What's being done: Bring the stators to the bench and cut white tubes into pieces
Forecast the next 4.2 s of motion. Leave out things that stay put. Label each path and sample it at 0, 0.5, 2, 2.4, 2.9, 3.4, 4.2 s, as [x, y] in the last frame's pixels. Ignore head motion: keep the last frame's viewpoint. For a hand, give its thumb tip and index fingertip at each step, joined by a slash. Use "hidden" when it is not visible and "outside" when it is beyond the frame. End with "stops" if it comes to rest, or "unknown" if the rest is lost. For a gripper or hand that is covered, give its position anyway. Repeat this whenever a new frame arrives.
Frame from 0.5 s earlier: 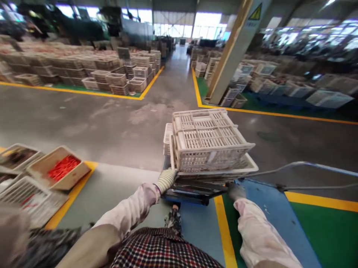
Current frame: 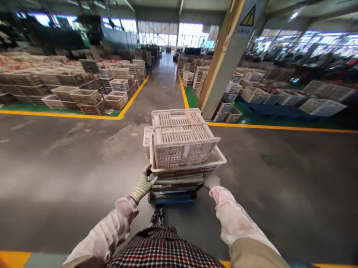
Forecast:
blue platform cart: [175, 191] [169, 185] [158, 191] [154, 178] [156, 167] [154, 152] [145, 140]
white slotted plastic crate: [182, 136] [173, 133] [179, 133] [170, 128] [168, 121] [158, 112] [138, 104]
wide-rimmed white plastic crate: [187, 170] [180, 164] [183, 166] [174, 158] [174, 147] [166, 136] [151, 122]
white perforated plastic crate: [148, 140] [141, 134] [141, 136] [136, 131] [136, 127] [127, 121] [107, 120]
left hand: [155, 176]/[151, 165] [152, 171]/[147, 168] [146, 170]/[141, 164] [144, 163]/[139, 160] [145, 155]/[140, 153] [141, 145]/[136, 144] [134, 134]/[130, 138]
right hand: [203, 180]/[202, 178] [196, 173]/[194, 172] [190, 179]/[189, 177] [186, 170]/[184, 167] [184, 155]/[182, 156] [176, 141]/[175, 143] [161, 125]/[159, 127]

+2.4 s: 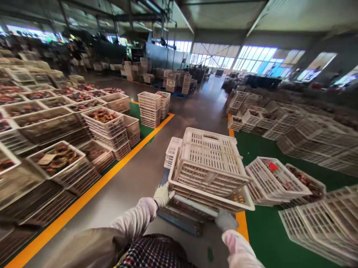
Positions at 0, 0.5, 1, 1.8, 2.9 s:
blue platform cart: [182, 212] [185, 198] [185, 179] [178, 161] [173, 158]
white slotted plastic crate: [211, 159] [209, 149] [199, 136] [179, 123] [160, 125]
wide-rimmed white plastic crate: [210, 197] [211, 183] [203, 165] [188, 143] [174, 143]
white perforated plastic crate: [173, 151] [173, 146] [166, 138] [149, 132] [135, 137]
left hand: [174, 192]/[169, 183] [177, 181]/[172, 175] [175, 168]/[169, 164] [170, 153]/[165, 155] [159, 157]/[155, 159]
right hand: [223, 219]/[218, 212] [220, 197]/[217, 195] [213, 175]/[210, 174] [197, 148]/[194, 150] [181, 148]/[178, 147]

